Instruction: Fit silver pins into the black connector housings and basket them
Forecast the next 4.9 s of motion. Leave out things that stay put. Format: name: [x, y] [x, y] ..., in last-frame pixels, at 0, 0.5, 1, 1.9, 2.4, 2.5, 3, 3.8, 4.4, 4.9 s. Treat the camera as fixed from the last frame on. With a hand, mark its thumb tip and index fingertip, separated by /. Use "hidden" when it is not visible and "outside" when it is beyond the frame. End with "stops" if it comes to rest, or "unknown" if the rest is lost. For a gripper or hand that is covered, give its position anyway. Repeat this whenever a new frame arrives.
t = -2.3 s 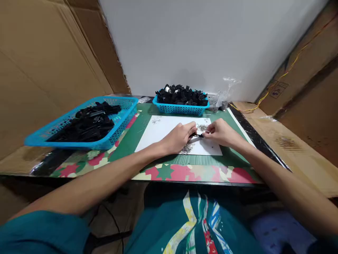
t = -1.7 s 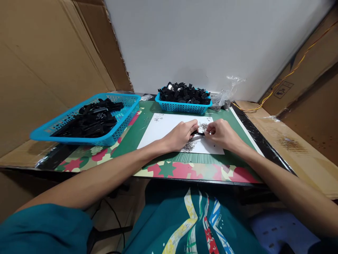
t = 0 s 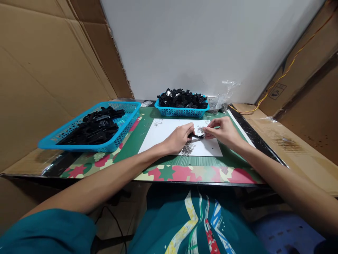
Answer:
black connector housing: [197, 136] [197, 135] [193, 134] [197, 134] [197, 134] [198, 134] [185, 118] [183, 117] [185, 120] [185, 121]
left hand: [196, 127]/[193, 136] [197, 126]/[192, 135] [194, 122]/[189, 133] [196, 135]/[196, 137] [196, 135]/[197, 137] [195, 135]/[196, 137] [193, 120]/[192, 121] [188, 120]/[189, 121] [189, 123]/[191, 123] [190, 124]/[193, 125]
right hand: [200, 128]/[207, 132] [200, 127]/[205, 132] [200, 124]/[206, 127] [201, 124]/[207, 127] [200, 126]/[208, 129] [200, 127]/[208, 129] [211, 113]/[212, 119] [197, 135]/[198, 136] [199, 138]/[201, 141] [202, 139]/[202, 142]

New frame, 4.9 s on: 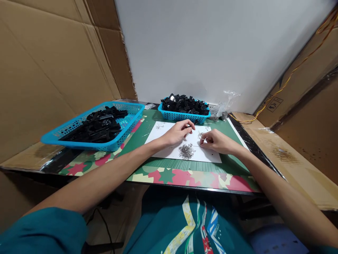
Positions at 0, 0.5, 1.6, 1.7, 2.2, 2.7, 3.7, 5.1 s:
black connector housing: [188, 126] [200, 124] [189, 119] [189, 119] [194, 125] [194, 126] [195, 126] [205, 127]
left hand: [192, 129]/[195, 130] [203, 132]/[202, 134] [188, 126]/[191, 128] [188, 126]/[191, 128] [192, 133]/[196, 134] [193, 134]/[196, 136] [193, 135]/[196, 137] [208, 135]/[205, 140]
right hand: [202, 145]/[202, 148] [200, 130]/[202, 132] [200, 154]/[205, 150] [201, 151]/[205, 150] [206, 137]/[205, 138] [203, 140]/[203, 141] [212, 141]/[216, 141] [204, 136]/[205, 136]

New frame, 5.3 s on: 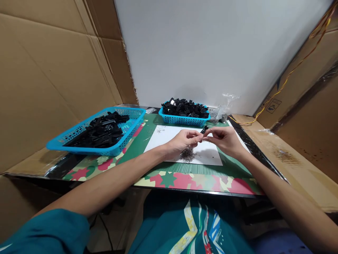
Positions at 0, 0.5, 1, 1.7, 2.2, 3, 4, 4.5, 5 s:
black connector housing: [204, 131] [203, 127] [203, 128] [197, 126] [198, 121] [195, 123] [191, 120] stops
left hand: [207, 136]/[205, 142] [205, 133]/[205, 138] [205, 134]/[204, 137] [202, 131]/[201, 125] [202, 129]/[196, 119] [194, 128]/[193, 123] [191, 126]/[192, 126] stops
right hand: [202, 138]/[204, 138] [205, 137]/[201, 136] [205, 135]/[204, 135] [210, 133]/[208, 134] [205, 133]/[207, 136] [205, 140]/[208, 142] [199, 153]/[200, 154] [197, 154]/[197, 157] [199, 153]/[199, 155]

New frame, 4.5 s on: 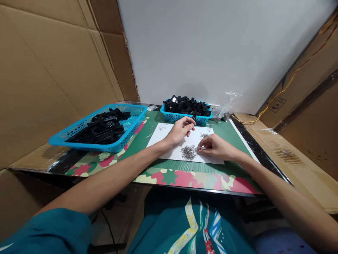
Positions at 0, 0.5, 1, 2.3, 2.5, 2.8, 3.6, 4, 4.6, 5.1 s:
black connector housing: [193, 119] [194, 119] [195, 121] [203, 124] [202, 124] [202, 124] [202, 120] [207, 122] [208, 127] [203, 132]
left hand: [193, 124]/[195, 124] [194, 125]/[195, 126] [196, 127]/[196, 127] [208, 132]/[205, 136] [206, 131]/[204, 135] [207, 133]/[203, 135] [204, 131]/[201, 119] [206, 134]/[206, 117] [207, 137]/[210, 120] [204, 129]/[212, 128]
right hand: [198, 152]/[198, 155] [200, 151]/[200, 153] [201, 151]/[201, 154] [206, 129]/[206, 133] [205, 131]/[205, 133] [207, 130]/[206, 133] [213, 133]/[214, 136] [210, 137]/[210, 140] [209, 139]/[209, 142] [209, 134]/[205, 133]

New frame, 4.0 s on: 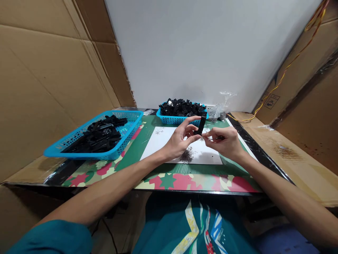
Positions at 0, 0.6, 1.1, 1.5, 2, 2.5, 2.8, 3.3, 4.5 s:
black connector housing: [202, 123] [203, 128] [199, 134] [202, 135] [202, 140] [204, 143] [203, 144] [202, 144] [187, 100]
left hand: [201, 136]/[201, 119] [203, 139]/[205, 122] [199, 131]/[208, 129] [201, 137]/[201, 130] [199, 141]/[200, 140] [199, 145]/[199, 144] [199, 146]/[201, 144] [199, 146]/[201, 145] [186, 97]/[185, 98]
right hand: [206, 138]/[207, 142] [205, 141]/[206, 144] [205, 136]/[202, 134] [205, 136]/[205, 139] [204, 136]/[204, 139] [203, 130]/[204, 132] [198, 133]/[203, 135] [199, 135]/[202, 138] [209, 130]/[208, 131]

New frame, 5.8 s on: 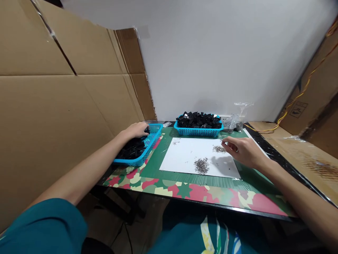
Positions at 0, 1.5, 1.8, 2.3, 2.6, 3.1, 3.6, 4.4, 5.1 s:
black connector housing: [147, 131] [210, 139] [213, 139] [214, 141] [216, 142] [208, 143] [205, 133] [214, 152] [215, 151]
left hand: [148, 135]/[148, 132] [209, 138]/[206, 139] [214, 141]/[212, 141] [218, 142]/[216, 146] [214, 138]/[213, 139] [209, 132]/[209, 139] [215, 140]/[205, 123] [216, 151]/[219, 156] [215, 152]/[214, 155]
right hand: [224, 145]/[222, 145] [218, 158]/[222, 161] [218, 142]/[221, 145] [215, 145]/[218, 146] [219, 140]/[222, 142] [216, 143]/[218, 145] [221, 139]/[225, 142] [219, 147]/[224, 150] [221, 150]/[221, 152]

